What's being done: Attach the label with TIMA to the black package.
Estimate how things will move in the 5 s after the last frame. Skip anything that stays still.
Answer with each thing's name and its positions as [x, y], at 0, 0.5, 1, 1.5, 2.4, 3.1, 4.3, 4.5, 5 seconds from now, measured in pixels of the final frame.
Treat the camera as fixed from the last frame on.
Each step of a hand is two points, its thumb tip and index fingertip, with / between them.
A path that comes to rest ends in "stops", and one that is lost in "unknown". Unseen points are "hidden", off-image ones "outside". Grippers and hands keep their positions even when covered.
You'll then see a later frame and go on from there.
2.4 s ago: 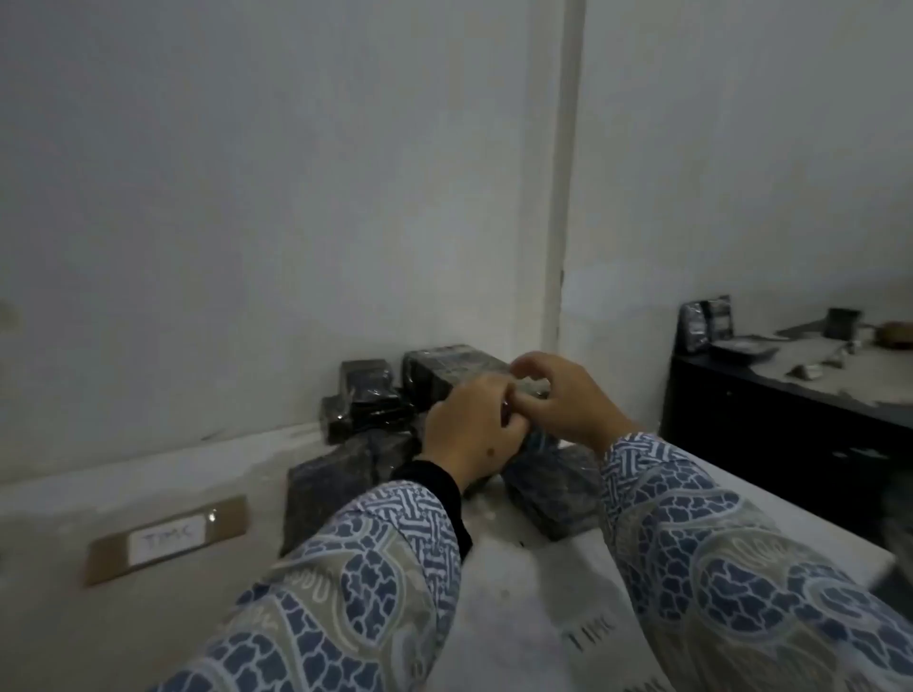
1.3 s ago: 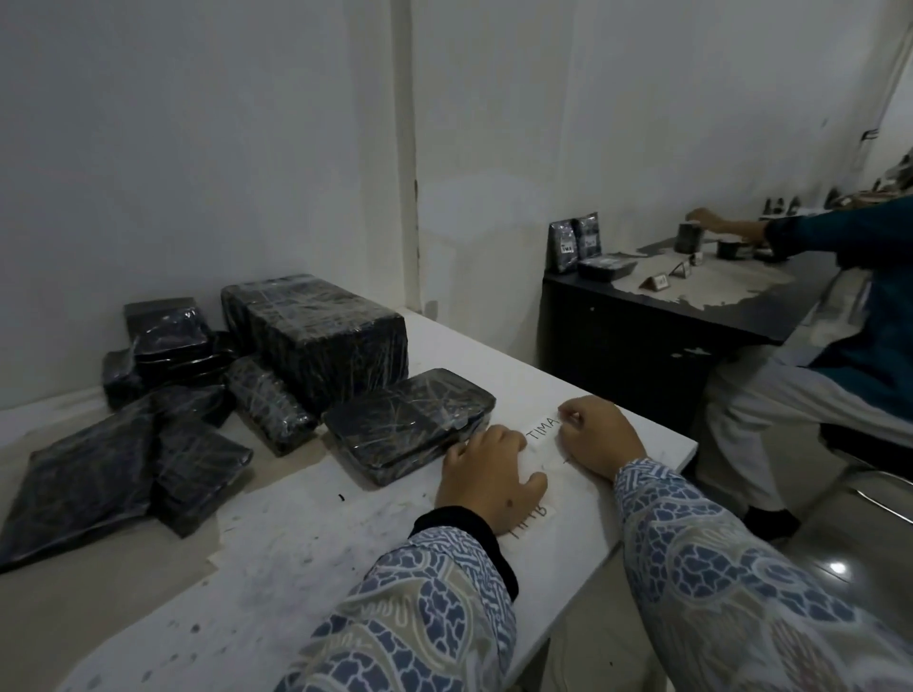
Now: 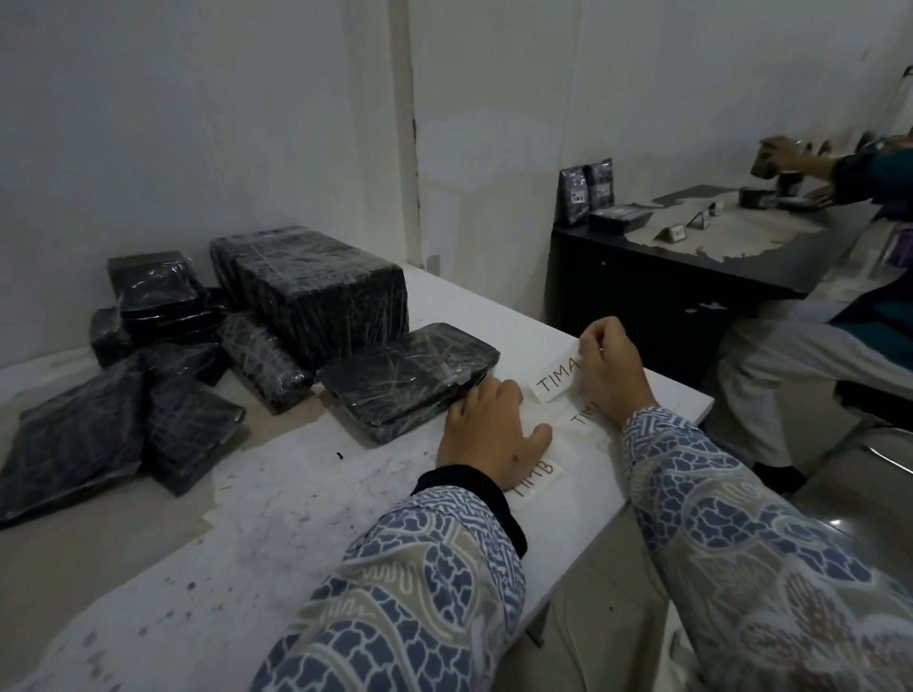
white TIMA label: [556, 377] [561, 376] [543, 304] [343, 294] [129, 274] [152, 287] stops
left hand: [544, 417]/[519, 399] [544, 416]/[515, 376] [530, 334]/[515, 332] [317, 321]/[321, 312] [96, 283]/[83, 294] [104, 287]/[106, 313] [139, 295]/[126, 281] [137, 294]/[120, 281] [131, 297]/[126, 294]
right hand: [586, 331]/[583, 339] [585, 363]/[585, 366] [572, 282]/[589, 282] [392, 280]/[401, 281] [174, 269]/[174, 278] [173, 273]/[193, 294] [160, 282]/[194, 285] [152, 282]/[192, 279] [153, 285]/[186, 261]

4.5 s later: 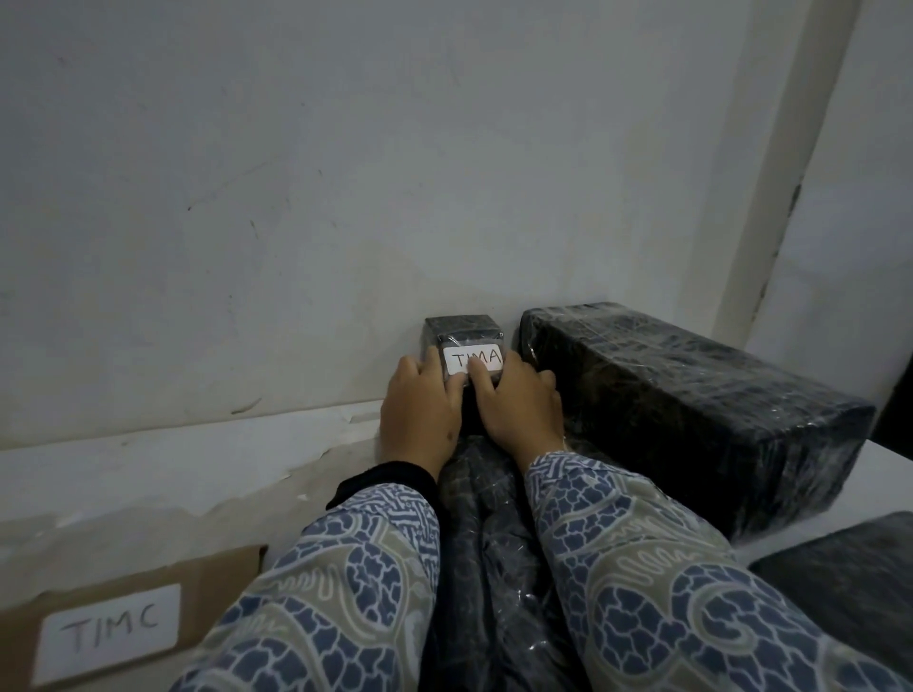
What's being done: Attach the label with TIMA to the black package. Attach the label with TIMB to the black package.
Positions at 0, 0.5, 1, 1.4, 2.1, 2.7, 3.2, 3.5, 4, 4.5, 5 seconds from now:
white TIMA label: [474, 358] [471, 357] [472, 360] [484, 357] [489, 370] stops
left hand: [458, 366]/[437, 346] [450, 367]/[436, 360] [453, 369]/[436, 404] [461, 360]/[462, 386] outside outside outside outside outside outside outside
right hand: [475, 355]/[500, 352] [473, 358]/[499, 332] [488, 356]/[496, 374] [523, 381]/[526, 393] outside outside outside outside outside outside outside

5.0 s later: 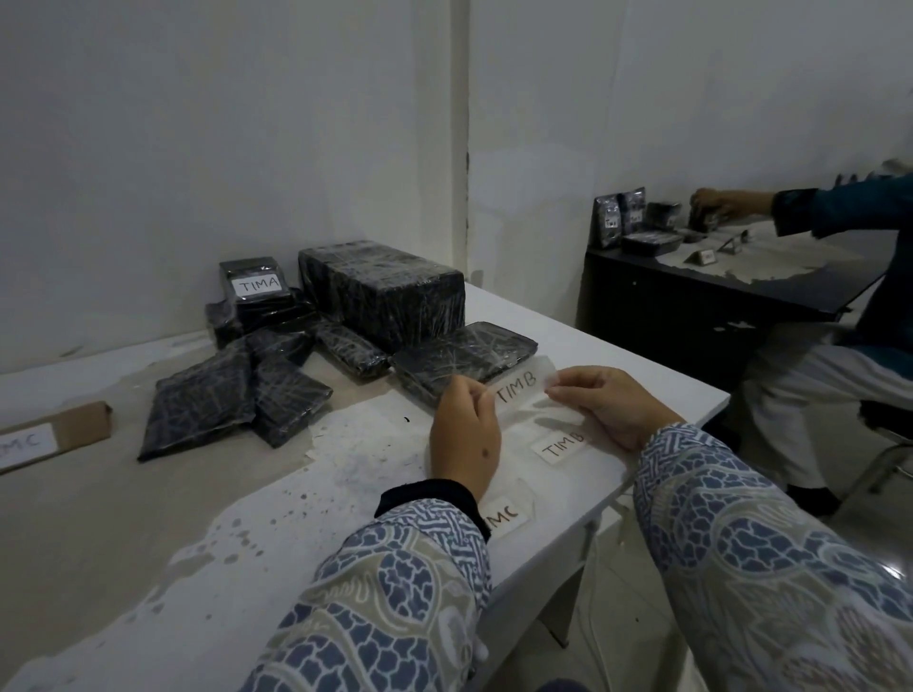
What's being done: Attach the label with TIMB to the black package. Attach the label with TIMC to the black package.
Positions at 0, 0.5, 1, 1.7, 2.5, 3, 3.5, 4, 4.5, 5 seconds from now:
white TIMB label: [516, 387] [522, 352] [469, 348] stops
left hand: [485, 388]/[485, 399] [488, 350]/[491, 356] [446, 351]/[432, 340] [454, 344]/[425, 337] [461, 351]/[444, 351] [453, 361]/[443, 345] [470, 370]/[436, 351] [473, 404]/[474, 369] [453, 439]/[458, 426] [450, 455]/[459, 454]
right hand: [547, 396]/[540, 387] [537, 328]/[534, 340] [479, 326]/[489, 341] [473, 334]/[482, 346] [486, 331]/[489, 332] [469, 344]/[481, 307] [501, 355]/[511, 332] [535, 402]/[541, 369] [475, 451]/[463, 436] [480, 450]/[476, 444]

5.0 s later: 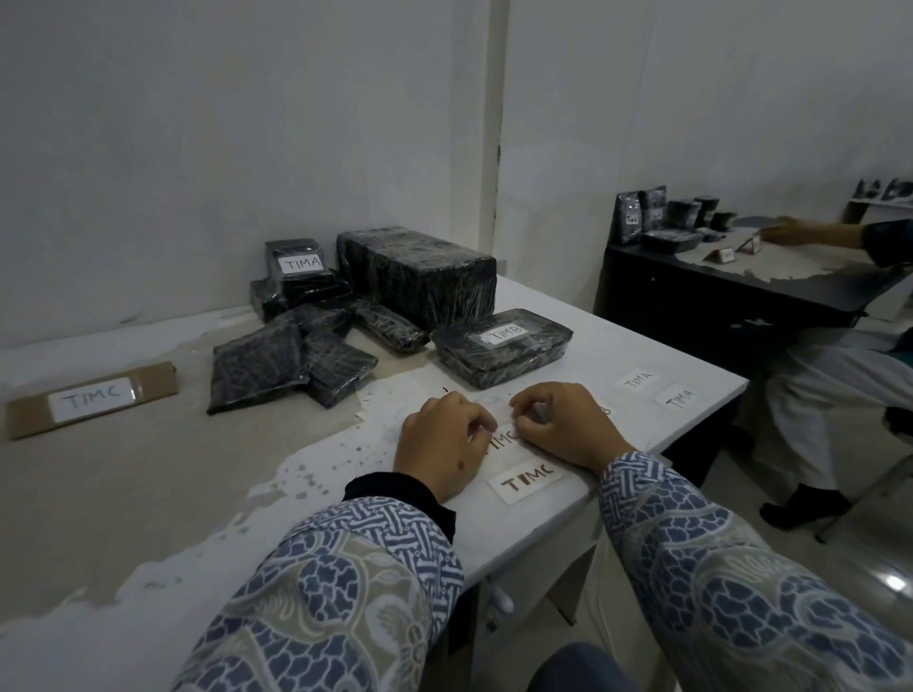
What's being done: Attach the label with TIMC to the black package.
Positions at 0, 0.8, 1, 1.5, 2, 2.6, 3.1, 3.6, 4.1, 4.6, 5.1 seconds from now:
white TIMC label: [501, 441] [501, 441] [509, 434] [508, 434] [518, 408] [472, 284] [448, 236] [453, 226] [464, 190] [458, 175] [455, 176]
large black wrapped box: [417, 275] [417, 275] [417, 275] [417, 275] [417, 275] [417, 275] [417, 275] [428, 264] [465, 231] stops
left hand: [490, 420]/[498, 421] [502, 425]/[494, 414] [505, 421]/[495, 435] [506, 429]/[503, 438] [498, 416]/[494, 419] [442, 267]/[438, 274] [431, 235]/[390, 259] [436, 251]/[377, 242] [462, 282]/[413, 224] [443, 201]/[400, 179] [431, 164]/[406, 172]
right hand: [516, 418]/[512, 414] [527, 397]/[519, 410] [529, 390]/[520, 404] [521, 429]/[522, 427] [531, 402]/[538, 402] [492, 275]/[490, 283] [465, 231]/[466, 236] [469, 222]/[471, 227] [482, 183]/[482, 187] [475, 167]/[478, 173] [471, 165]/[475, 172]

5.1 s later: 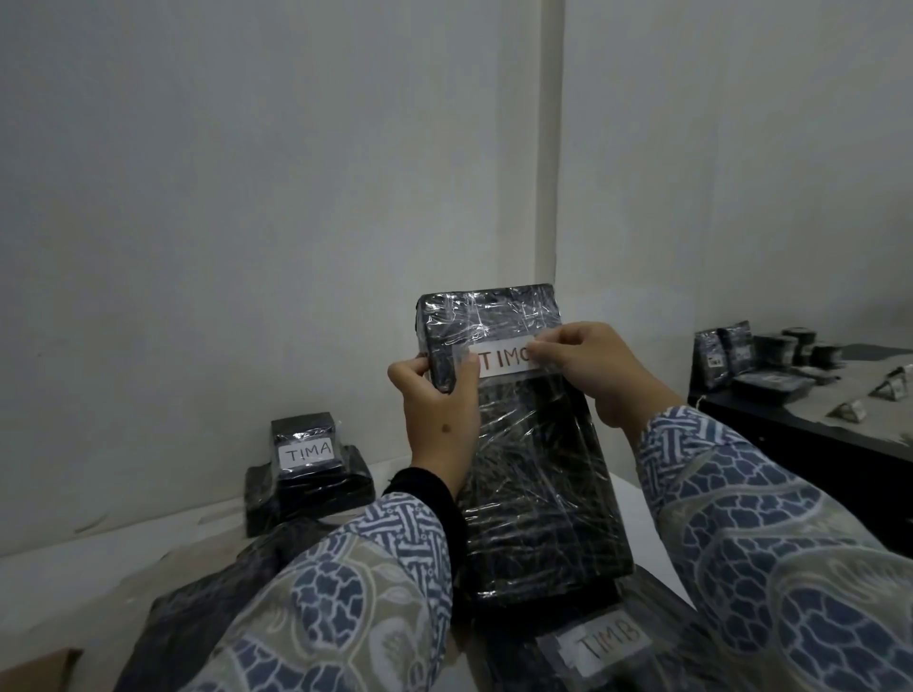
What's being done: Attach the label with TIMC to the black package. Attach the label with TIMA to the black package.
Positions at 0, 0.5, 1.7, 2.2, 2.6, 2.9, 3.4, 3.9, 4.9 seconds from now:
white TIMC label: [502, 358] [504, 358] [508, 357] [453, 411] stops
large black wrapped box: [522, 445] [523, 444] [527, 442] [506, 446] [500, 447] [479, 470] stops
left hand: [468, 350]/[435, 359] [462, 361]/[439, 363] [469, 387]/[449, 356] [497, 475]/[482, 429] [521, 512]/[485, 450] [495, 507]/[479, 453] [486, 506]/[484, 462] [597, 632]/[568, 581] outside
right hand: [524, 346]/[529, 355] [526, 350]/[530, 362] [541, 376]/[553, 327] [540, 425]/[550, 403] [533, 446]/[539, 451] [492, 454]/[522, 483] [500, 474]/[516, 460] [566, 555]/[558, 536] outside/[852, 676]

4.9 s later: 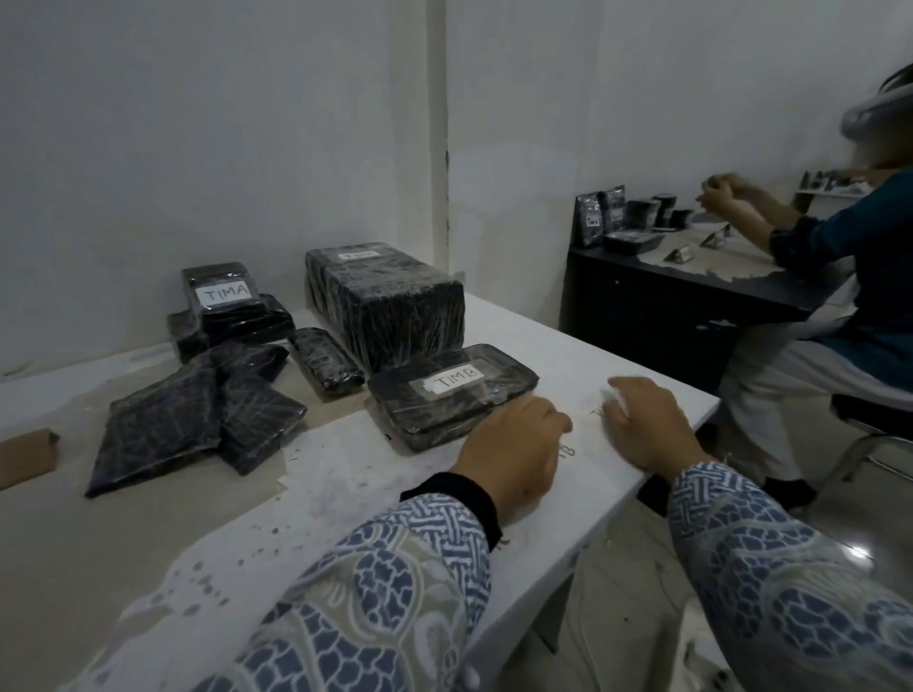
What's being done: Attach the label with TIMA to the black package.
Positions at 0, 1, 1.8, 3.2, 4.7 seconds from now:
white TIMA label: hidden [606, 405] [606, 405] [614, 397] [212, 382]
left hand: [549, 433]/[563, 426] [589, 408]/[579, 397] [588, 410]/[581, 400] [596, 392]/[593, 401] [232, 432]/[133, 382]
right hand: [606, 398]/[610, 382] [609, 381]/[607, 383] [608, 376]/[610, 380] [623, 385]/[622, 389] [243, 361]/[240, 372]

